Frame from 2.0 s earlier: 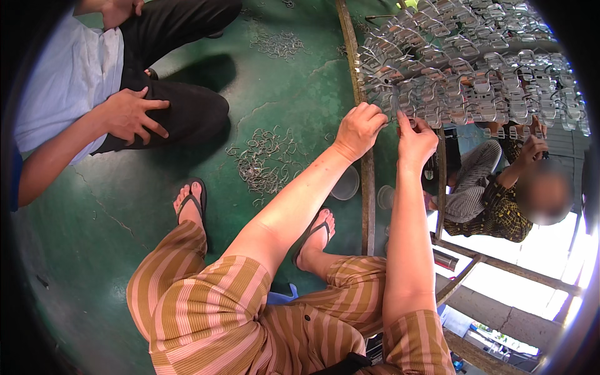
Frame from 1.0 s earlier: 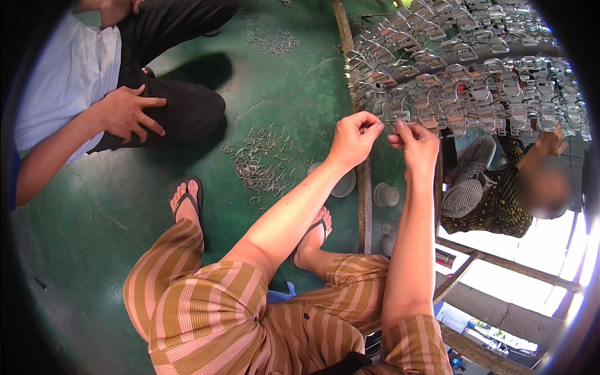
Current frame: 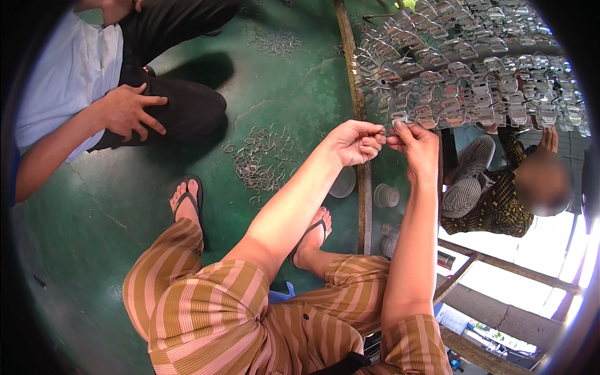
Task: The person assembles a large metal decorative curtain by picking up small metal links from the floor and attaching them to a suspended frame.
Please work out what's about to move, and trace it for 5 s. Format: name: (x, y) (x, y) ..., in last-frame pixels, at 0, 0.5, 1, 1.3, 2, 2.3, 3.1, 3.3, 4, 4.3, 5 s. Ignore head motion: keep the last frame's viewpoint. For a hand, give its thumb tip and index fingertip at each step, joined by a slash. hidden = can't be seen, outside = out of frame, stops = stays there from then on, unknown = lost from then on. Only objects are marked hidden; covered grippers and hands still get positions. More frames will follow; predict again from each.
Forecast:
small metal wire hooks: (384, 132) (376, 122) (381, 122) (384, 119) (386, 114) (386, 118) (384, 118) (385, 117) (382, 110) (384, 110) (381, 124)
left hand: (376, 125)/(378, 129) (371, 126)/(371, 122) (376, 126)/(377, 120) (376, 121)/(377, 117) (381, 118)/(381, 113) (381, 120)/(380, 117) (379, 119)/(376, 117) (380, 119)/(377, 117) (381, 113)/(378, 112) (381, 112)/(377, 112) (376, 120)/(373, 118)
right hand: (397, 121)/(393, 127) (399, 125)/(398, 129) (386, 122)/(388, 127) (390, 117)/(391, 120) (392, 115)/(394, 118) (401, 116)/(403, 123) (397, 112)/(398, 120) (395, 113)/(398, 119) (388, 107)/(393, 110) (389, 107)/(393, 111) (401, 126)/(400, 127)

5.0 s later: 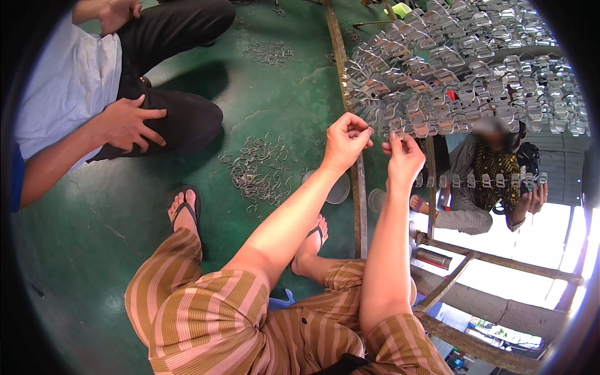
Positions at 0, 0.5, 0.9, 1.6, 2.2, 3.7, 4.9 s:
small metal wire hooks: (373, 131) (382, 147) (384, 141) (380, 139) (382, 142) (377, 130) (369, 124)
left hand: (368, 127)/(365, 126) (376, 143)/(378, 145) (379, 137)/(377, 141) (375, 140)/(373, 139) (378, 143)/(375, 141) (369, 129)/(369, 126) (366, 126)/(361, 113)
right hand: (392, 132)/(391, 133) (390, 143)/(388, 142) (392, 142)/(388, 143) (391, 139)/(389, 140) (392, 139)/(390, 141) (387, 127)/(387, 132) (374, 118)/(376, 121)

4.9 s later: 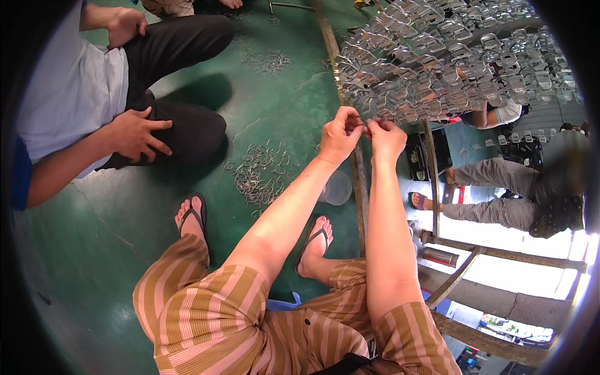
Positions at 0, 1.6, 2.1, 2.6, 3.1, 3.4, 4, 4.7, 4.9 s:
hanging frame of shiny metal links: (450, 56) (475, 66) (464, 71) (466, 66) (466, 60) (466, 60) (460, 56) stops
small metal wire hooks: (364, 125) (360, 128) (366, 142) (367, 141) (365, 135) (372, 145) (373, 129) (348, 116) (351, 120)
left hand: (361, 126)/(355, 114) (360, 127)/(359, 128) (363, 144)/(366, 139) (363, 139)/(365, 141) (365, 138)/(365, 140) (366, 145)/(364, 141) (370, 131)/(367, 126) (345, 118)/(344, 114) (349, 121)/(350, 117)
right hand: (369, 119)/(371, 122) (376, 122)/(377, 125) (369, 136)/(372, 141) (380, 140)/(393, 132) (383, 135)/(385, 140) (384, 135)/(386, 139) (379, 124)/(382, 128) (371, 115)/(373, 117) (374, 116)/(375, 118)

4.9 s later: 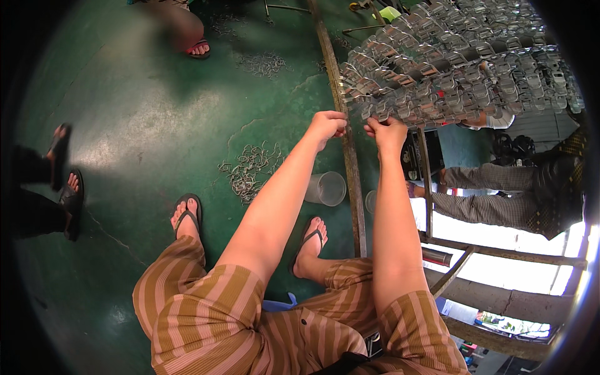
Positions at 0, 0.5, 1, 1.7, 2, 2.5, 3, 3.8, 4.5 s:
small metal wire hooks: (347, 121) (359, 122) (357, 125) (360, 133) (366, 124) (364, 122) (361, 123) (353, 123) (355, 121)
left hand: (345, 122)/(346, 118) (353, 127)/(355, 121) (355, 128)/(354, 125) (355, 133)/(352, 129) (363, 128)/(363, 123) (360, 128)/(361, 123) (358, 127)/(357, 123) (348, 125)/(351, 121) (351, 124)/(351, 122)

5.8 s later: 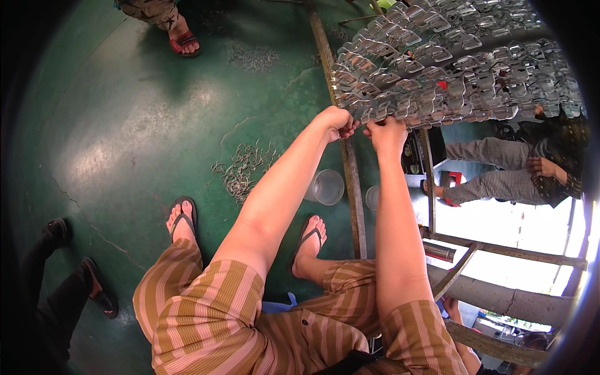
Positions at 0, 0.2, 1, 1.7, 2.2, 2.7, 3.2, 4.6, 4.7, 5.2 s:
hanging frame of shiny metal links: (450, 62) (459, 71) (435, 81) (417, 82) (419, 83) (415, 91) (411, 84) (433, 81) stops
left hand: (351, 126)/(356, 123) (360, 127)/(363, 124) (361, 131)/(361, 125) (346, 123)/(345, 119) (348, 118)/(346, 115) (349, 121)/(348, 119) (348, 120)/(346, 119) (274, 154)/(272, 151) stops
right hand: (370, 120)/(371, 127) (380, 121)/(384, 125) (363, 127)/(370, 130) (346, 126)/(342, 125) (349, 111)/(346, 116) (347, 112)/(346, 114) (342, 111)/(341, 112) (357, 137)/(357, 141) (361, 140)/(362, 144) (378, 135)/(377, 137)

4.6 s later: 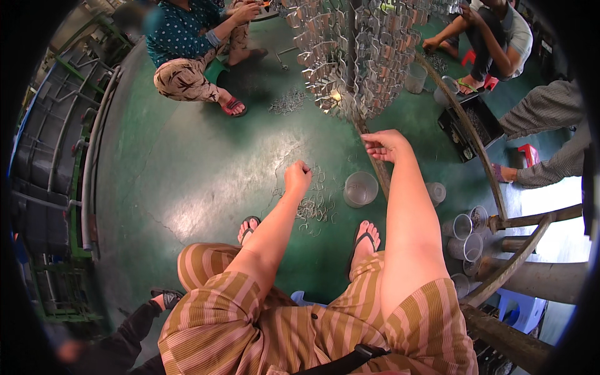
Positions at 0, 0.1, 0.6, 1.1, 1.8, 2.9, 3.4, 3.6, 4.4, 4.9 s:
hanging frame of shiny metal links: (354, 54) (354, 54) (354, 54) (354, 54) (364, 45) (353, 60) (355, 66) (355, 69) (357, 74) (361, 70)
left hand: (308, 171)/(306, 170) (307, 174)/(306, 173) (308, 174)/(305, 174) (339, 136)/(334, 138) (303, 177)/(299, 179) (302, 176)/(302, 175) (320, 169)/(317, 168) (316, 171)/(314, 169) (329, 175)/(328, 174) (340, 188)/(338, 187)
right hand: (362, 135)/(367, 139) (364, 136)/(370, 140) (367, 124)/(372, 127) (371, 122)/(373, 126) (365, 116)/(372, 117) (377, 113)/(381, 117) (380, 116)/(384, 118) stops

